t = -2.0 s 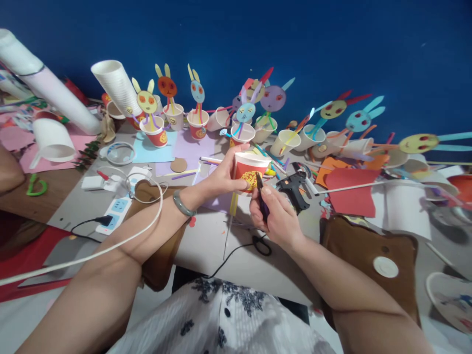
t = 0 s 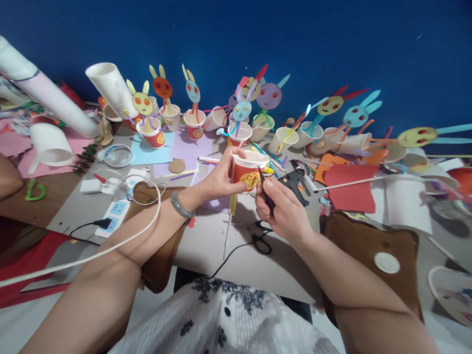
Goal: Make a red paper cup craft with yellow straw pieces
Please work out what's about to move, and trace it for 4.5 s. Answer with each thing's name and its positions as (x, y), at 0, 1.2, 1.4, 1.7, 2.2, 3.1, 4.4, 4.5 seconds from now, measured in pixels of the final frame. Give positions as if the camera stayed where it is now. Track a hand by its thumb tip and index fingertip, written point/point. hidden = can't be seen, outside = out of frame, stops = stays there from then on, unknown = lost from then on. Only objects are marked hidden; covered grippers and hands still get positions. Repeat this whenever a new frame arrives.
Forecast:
small black thread snips: (266, 191) (271, 184) (271, 184) (266, 182) (259, 182) (264, 184) stops
left hand: (254, 186)/(244, 159) (245, 181)/(248, 164) (246, 183)/(250, 168) (254, 178)/(246, 169) (249, 175)/(243, 178) (252, 178)/(245, 178) (256, 168)/(246, 172) (256, 169)/(246, 172)
right hand: (263, 177)/(260, 192) (268, 187)/(265, 162) (267, 187)/(261, 166) (264, 187)/(259, 168) (259, 187)/(255, 171) (258, 184)/(266, 166) (260, 187)/(256, 180) (260, 187)/(256, 180)

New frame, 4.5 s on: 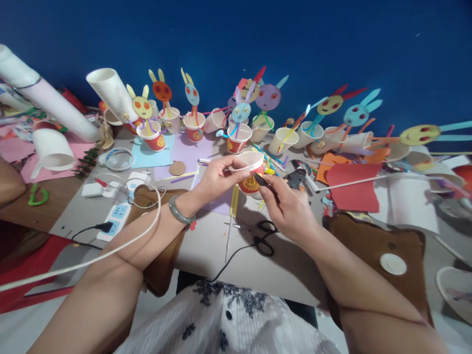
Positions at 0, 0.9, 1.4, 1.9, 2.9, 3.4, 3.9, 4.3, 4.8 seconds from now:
red paper cup with gold emblem: (250, 173) (246, 165) (249, 171) (257, 187) (259, 172) (256, 185) (258, 176) (252, 182) (247, 173)
small black thread snips: (264, 183) (263, 181) (287, 174) (277, 182) (285, 178) (282, 175) (285, 179) (279, 177) (290, 175)
left hand: (256, 171)/(246, 174) (254, 176)/(246, 181) (248, 164)/(242, 166) (248, 172)/(243, 175) (252, 171)/(252, 167) (248, 163)/(248, 168) (256, 192)/(256, 148) (247, 180)/(245, 178) (243, 170)/(242, 170)
right hand: (261, 188)/(256, 181) (260, 184)/(254, 186) (272, 176)/(279, 177) (268, 187)/(254, 186) (249, 188)/(274, 177) (259, 189)/(273, 184) (250, 193)/(266, 177) (250, 196)/(271, 186) (284, 180)/(270, 190)

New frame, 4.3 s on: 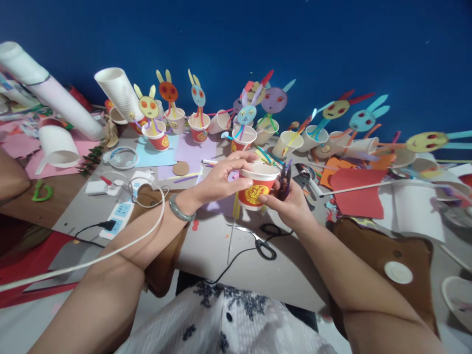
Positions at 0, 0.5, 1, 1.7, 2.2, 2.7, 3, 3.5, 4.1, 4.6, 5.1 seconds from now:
red paper cup with gold emblem: (257, 185) (253, 175) (250, 178) (249, 184) (248, 182) (249, 183) (249, 183) (249, 178) stops
small black thread snips: (285, 180) (296, 179) (264, 192) (271, 196) (265, 198) (267, 199) (268, 198) (267, 198) (266, 198) (265, 196) (265, 186)
left hand: (252, 182)/(251, 180) (249, 172)/(248, 172) (245, 172)/(248, 172) (248, 178)/(251, 178) (246, 177)/(247, 175) (247, 180)/(249, 176) (248, 180)/(249, 179) (248, 182)/(247, 184) (250, 181)/(247, 181) stops
right hand: (255, 199)/(276, 189) (291, 183)/(275, 193) (259, 196)/(261, 205) (274, 187)/(270, 208) (265, 188)/(260, 209) (267, 187)/(261, 208) (268, 185)/(261, 203) (262, 183)/(260, 200) (262, 184)/(260, 203) (262, 184)/(260, 203) (261, 189)/(265, 199)

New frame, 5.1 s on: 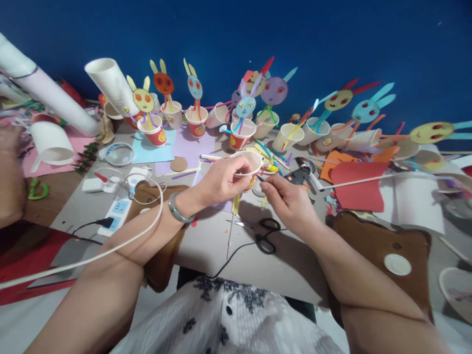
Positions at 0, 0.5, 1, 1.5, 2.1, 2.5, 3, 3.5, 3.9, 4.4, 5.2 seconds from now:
right hand: (261, 183)/(265, 194) (261, 184)/(260, 190) (262, 184)/(261, 190) (261, 185)/(262, 189) (259, 185)/(262, 194) (258, 185)/(263, 192) (258, 182)/(259, 194) (258, 182)/(259, 195) (257, 181)/(258, 192) (258, 181)/(261, 188) (259, 180)/(263, 185)

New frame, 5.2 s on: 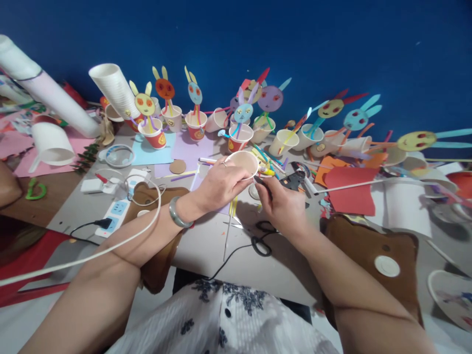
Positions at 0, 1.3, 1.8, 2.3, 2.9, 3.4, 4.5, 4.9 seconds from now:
red paper cup with gold emblem: (241, 167) (240, 169) (248, 178) (248, 186) (247, 186) (247, 187) (249, 172) (246, 167)
small black thread snips: (261, 183) (261, 181) (269, 181) (266, 183) (266, 187) (267, 194) (266, 183) (263, 184)
left hand: (255, 180)/(243, 184) (249, 167)/(242, 174) (251, 165)/(249, 165) (257, 174)/(253, 176) (257, 177)/(250, 180) (258, 183)/(251, 187) (259, 180)/(250, 183) (253, 180)/(248, 185)
right hand: (255, 183)/(259, 188) (256, 183)/(259, 190) (263, 185)/(265, 184) (262, 188)/(260, 183) (262, 192)/(269, 194) (262, 198)/(272, 200) (264, 188)/(266, 194) (259, 186)/(263, 193)

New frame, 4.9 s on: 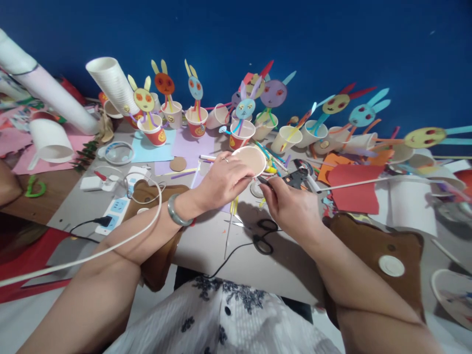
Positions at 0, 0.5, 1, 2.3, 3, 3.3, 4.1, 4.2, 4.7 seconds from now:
red paper cup with gold emblem: (249, 164) (248, 164) (245, 167) (249, 181) (270, 161) (268, 159) (248, 202) (249, 206) (255, 186)
small black thread snips: (265, 182) (264, 181) (263, 185) (278, 184) (279, 193) (273, 195) (276, 206) (276, 206) (291, 182)
left hand: (255, 178)/(250, 182) (253, 178)/(249, 181) (255, 171)/(247, 175) (258, 178)/(254, 179) (259, 186)/(252, 168) (262, 178)/(247, 157) (241, 232)/(258, 191) (241, 237)/(261, 202) (252, 211)/(263, 181)
right hand: (262, 184)/(265, 191) (261, 184)/(263, 191) (262, 188)/(271, 200) (271, 188)/(274, 185) (279, 187)/(268, 181) (274, 187)/(265, 183) (265, 204)/(261, 205) (264, 203)/(257, 202) (272, 186)/(281, 189)

